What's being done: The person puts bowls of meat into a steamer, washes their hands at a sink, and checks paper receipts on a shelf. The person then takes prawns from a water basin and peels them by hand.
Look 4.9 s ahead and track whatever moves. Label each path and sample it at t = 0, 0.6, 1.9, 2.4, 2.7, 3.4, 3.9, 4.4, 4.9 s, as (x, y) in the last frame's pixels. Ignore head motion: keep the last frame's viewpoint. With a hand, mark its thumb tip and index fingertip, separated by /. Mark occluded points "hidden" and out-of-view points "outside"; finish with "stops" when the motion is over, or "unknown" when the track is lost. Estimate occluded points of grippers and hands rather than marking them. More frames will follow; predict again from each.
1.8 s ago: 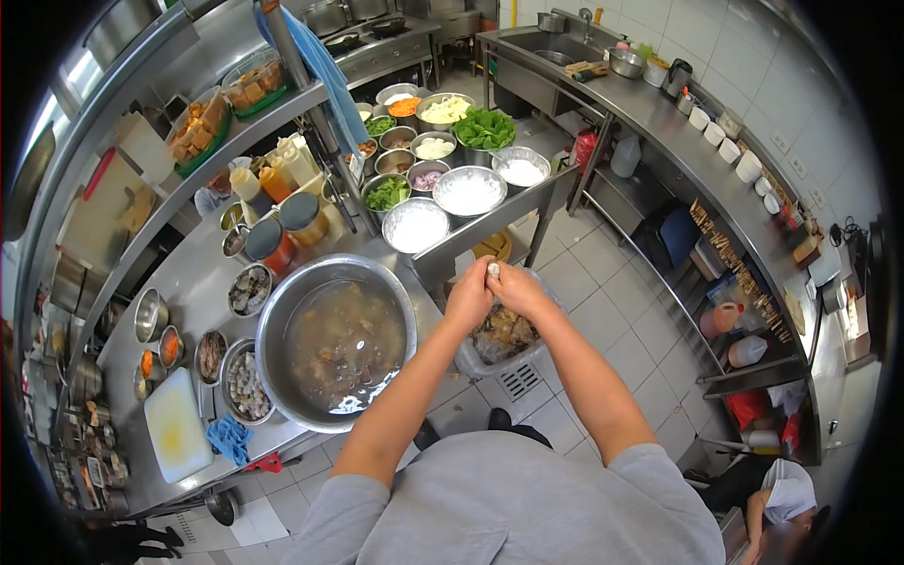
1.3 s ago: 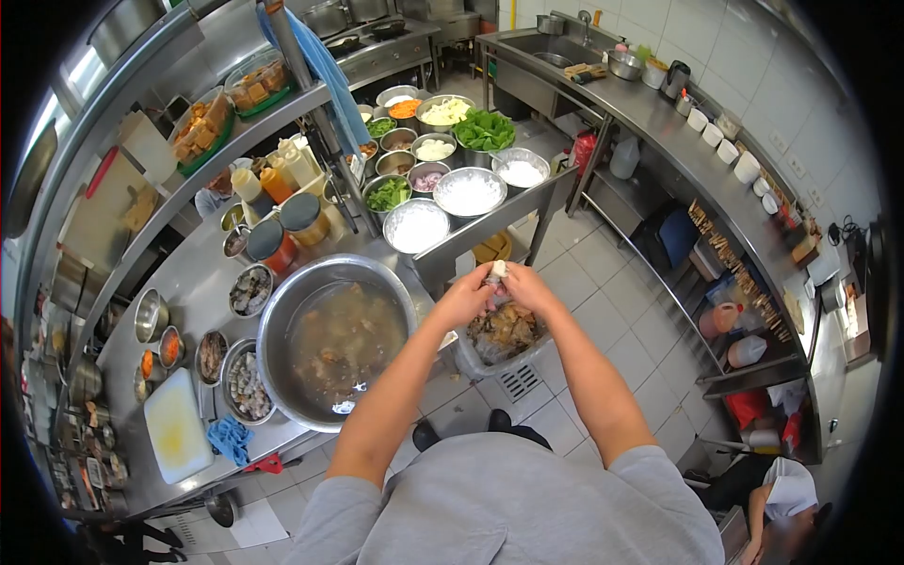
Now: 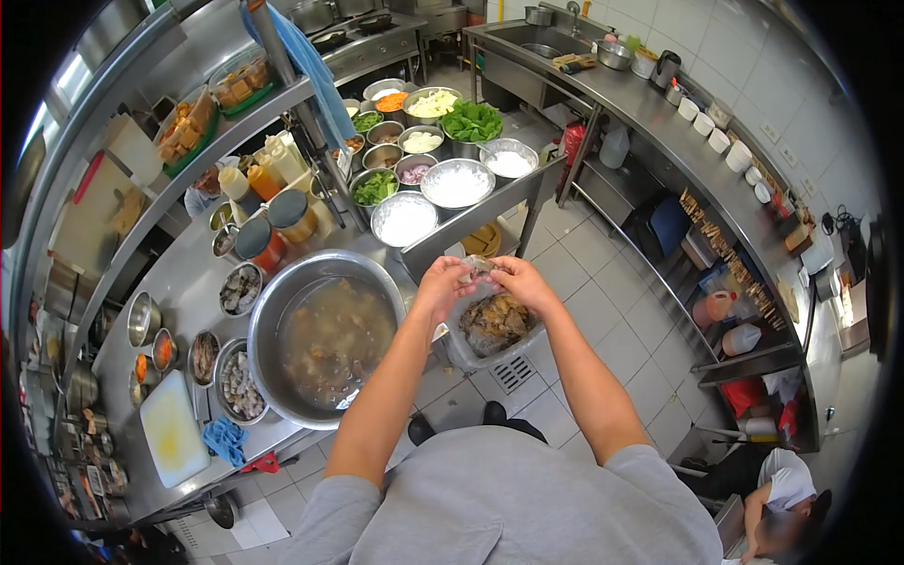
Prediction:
raw grey prawn: (477, 268) (468, 272) (470, 300) (482, 293) (476, 295) (486, 293) (475, 288) (478, 278) (464, 292)
left hand: (466, 263)/(461, 260) (456, 271)/(463, 265) (469, 291)/(474, 300) (473, 282)/(472, 281) (474, 279)/(465, 279) (473, 281)/(474, 277) (472, 274)/(474, 272) (474, 279)/(477, 274) (462, 276)/(466, 276)
right hand: (492, 271)/(485, 266) (487, 271)/(485, 258) (481, 299)/(476, 292) (484, 278)/(480, 275) (480, 289)/(479, 278) (488, 281)/(481, 282) (482, 284)/(483, 276) (479, 283)/(479, 283) (474, 292)/(475, 288)

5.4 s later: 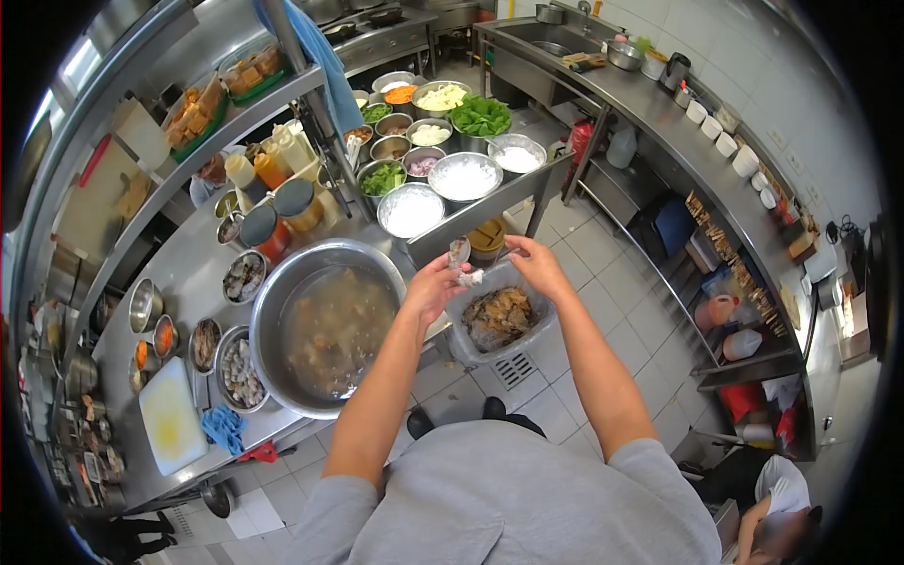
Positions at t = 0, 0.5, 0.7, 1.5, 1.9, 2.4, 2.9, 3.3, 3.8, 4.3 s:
raw grey prawn: (460, 258) (430, 284) (422, 294) (233, 329) hidden hidden hidden hidden hidden hidden
raw grey prawn: hidden hidden hidden hidden hidden (340, 326) (356, 300) (428, 268) (485, 259) (475, 265)
left hand: (457, 268)/(460, 257) (428, 264)/(438, 277) (422, 286)/(423, 286) (241, 325)/(241, 325) (250, 339)/(245, 333) (340, 335)/(336, 321) (341, 315)/(346, 273) (409, 277)/(421, 248) (474, 267)/(477, 246) (476, 283)/(482, 260)
right hand: (510, 262)/(504, 242) (452, 284)/(449, 283) (433, 290)/(433, 294) (449, 255)/(449, 245) (462, 279)/(475, 255) (432, 294)/(433, 267) (357, 310)/(352, 283) (430, 273)/(434, 282) (475, 262)/(478, 259) (484, 263)/(480, 263)

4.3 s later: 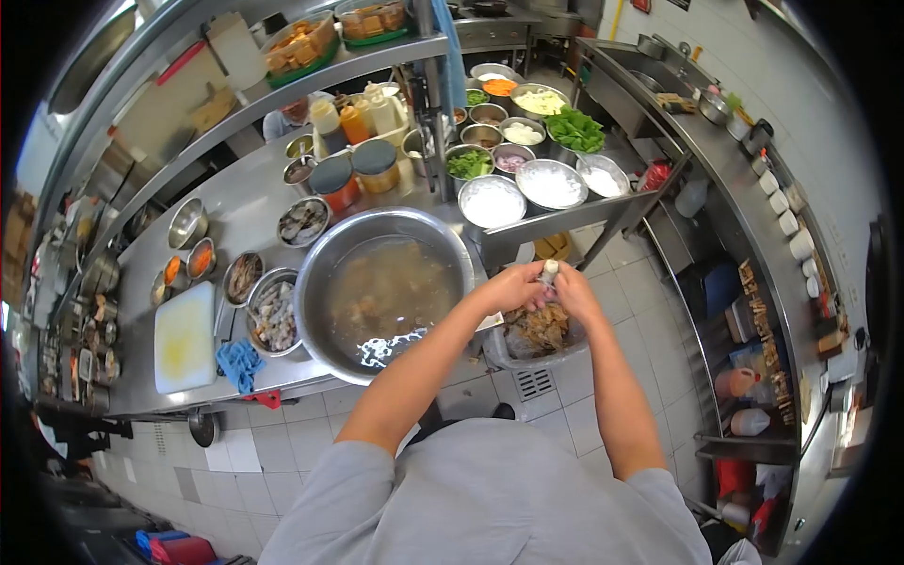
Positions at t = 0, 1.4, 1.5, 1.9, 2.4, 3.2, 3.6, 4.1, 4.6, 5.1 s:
raw grey prawn: (548, 273) (534, 291) (533, 291) (527, 300) (539, 288) (538, 286) (532, 274) (515, 274) (438, 310) (401, 272)
left hand: (548, 290)/(557, 270) (530, 285)/(529, 293) (530, 286)/(528, 294) (529, 289)/(532, 297) (534, 273)/(533, 271) (535, 275)/(536, 272) (529, 271)/(535, 268) (511, 272)/(515, 264) (456, 309)/(452, 317) (383, 278)/(385, 265)
right hand: (556, 273)/(551, 272) (539, 294)/(536, 279) (535, 296)/(532, 280) (534, 293)/(537, 291) (550, 273)/(547, 276) (536, 292)/(534, 287) (537, 284)/(535, 280) (550, 269)/(549, 253) (471, 301)/(470, 296) (424, 268)/(421, 270)

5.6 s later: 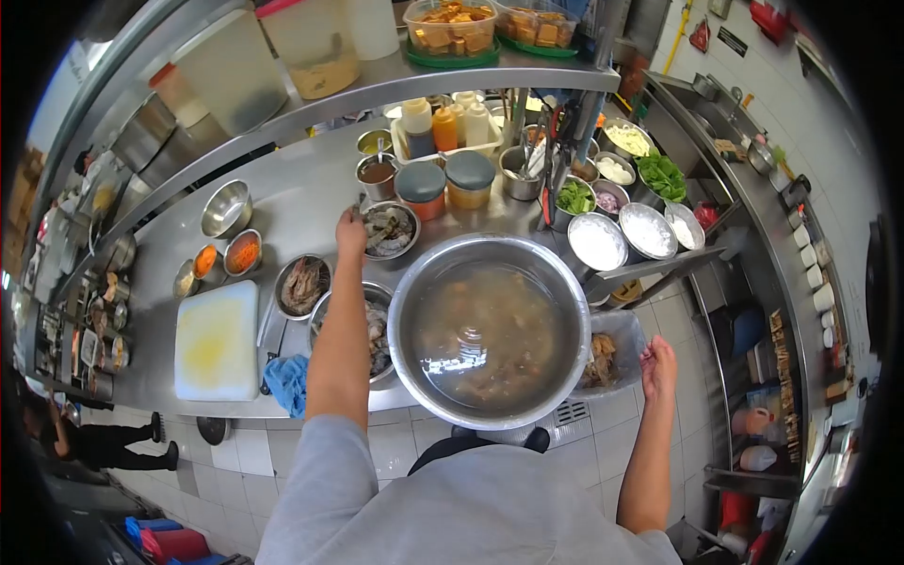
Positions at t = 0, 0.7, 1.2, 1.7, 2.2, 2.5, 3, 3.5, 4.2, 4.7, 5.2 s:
raw grey prawn: hidden hidden hidden hidden (555, 325) (621, 309) (664, 323) (660, 330) (654, 319) (647, 321) (631, 318)
left hand: (362, 221)/(358, 209) (455, 336)/(452, 315) (492, 342)/(481, 319) (500, 371)/(491, 348) (546, 326)/(544, 325) (623, 314)/(620, 303) (654, 329)/(667, 313) (671, 341)/(679, 325) (657, 316)/(653, 307) (643, 328)/(646, 315) (627, 327)/(631, 309)
right hand: (655, 339)/(654, 333) (633, 338)/(632, 329) (631, 341)/(626, 332) (624, 332)/(619, 321) (589, 341)/(590, 306) (618, 317)/(612, 312) (659, 321)/(651, 325) (663, 322)/(655, 322) (655, 329)/(648, 329) (655, 325)/(652, 336) (647, 316)/(642, 327)

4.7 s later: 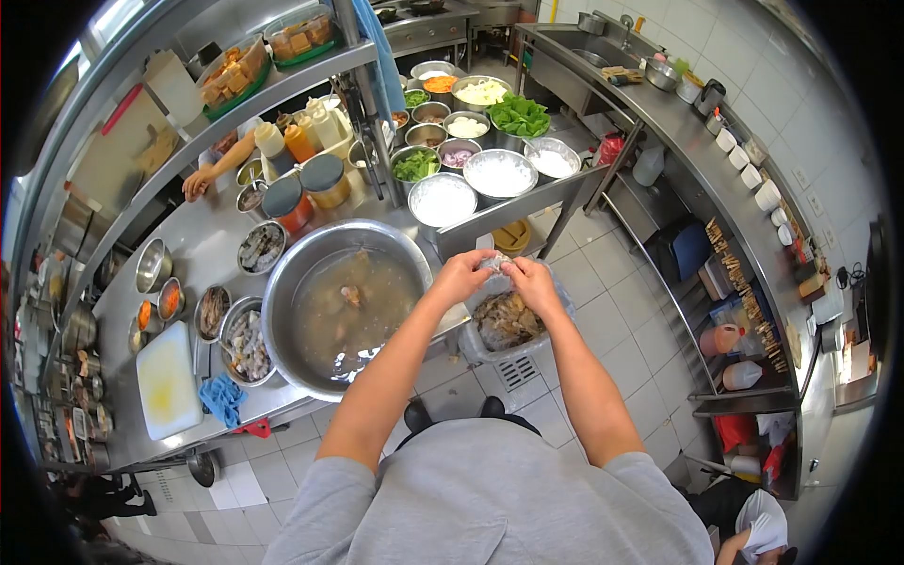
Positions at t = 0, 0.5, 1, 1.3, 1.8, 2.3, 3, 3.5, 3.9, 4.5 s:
raw grey prawn: (496, 263) (477, 265) (337, 263) (234, 334) hidden hidden hidden hidden hidden hidden
raw grey prawn: (352, 295) (352, 295) (352, 295) (352, 295) (352, 295) (350, 296) (347, 283) (462, 259) (509, 258) (513, 257)
left hand: (490, 271)/(493, 257) (467, 275)/(472, 256) (338, 277)/(336, 265) (238, 332)/(230, 321) (318, 315)/(322, 305) (337, 303)/(343, 291) (337, 289)/(344, 282) (455, 267)/(464, 229) (498, 262)/(512, 246) (509, 266)/(511, 246)
right hand: (505, 265)/(510, 277) (499, 257)/(500, 271) (518, 292)/(531, 271) (511, 309)/(520, 292) (491, 291)/(500, 273) (493, 292)/(499, 273) (442, 294)/(442, 261) (464, 264)/(462, 257) (503, 266)/(510, 272) (511, 258)/(511, 258)

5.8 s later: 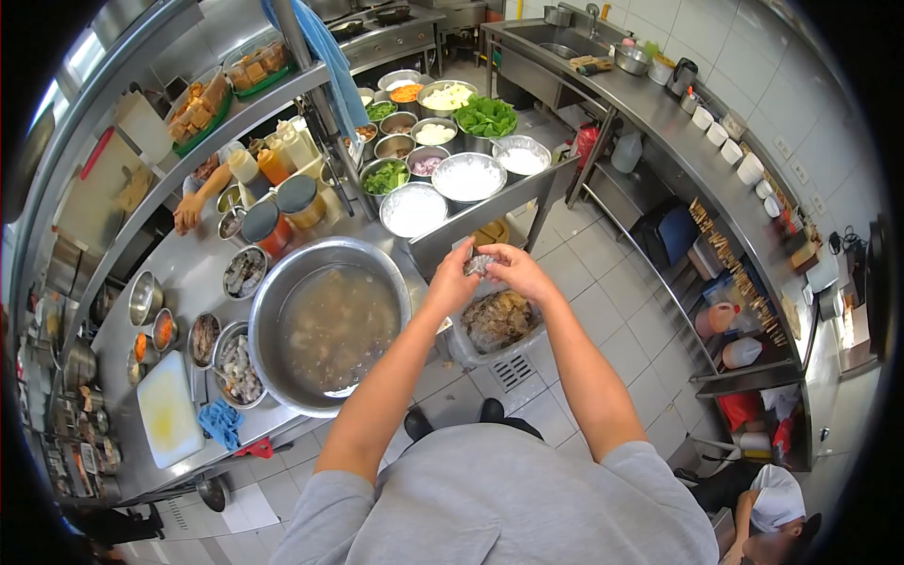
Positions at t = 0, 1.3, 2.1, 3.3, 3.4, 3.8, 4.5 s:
raw grey prawn: (477, 264) (473, 273) (483, 290) hidden hidden hidden hidden
left hand: (472, 270)/(473, 240) (469, 263)/(467, 259) (482, 278)/(483, 282) (223, 347)/(218, 336) (236, 364)/(229, 354) (246, 368)/(234, 359) (300, 338)/(298, 328)
right hand: (487, 267)/(479, 251) (487, 263)/(485, 262) (494, 281)/(495, 272) (498, 313)/(504, 296) (495, 314)/(501, 297) (479, 310)/(484, 293) (479, 307)/(482, 290)

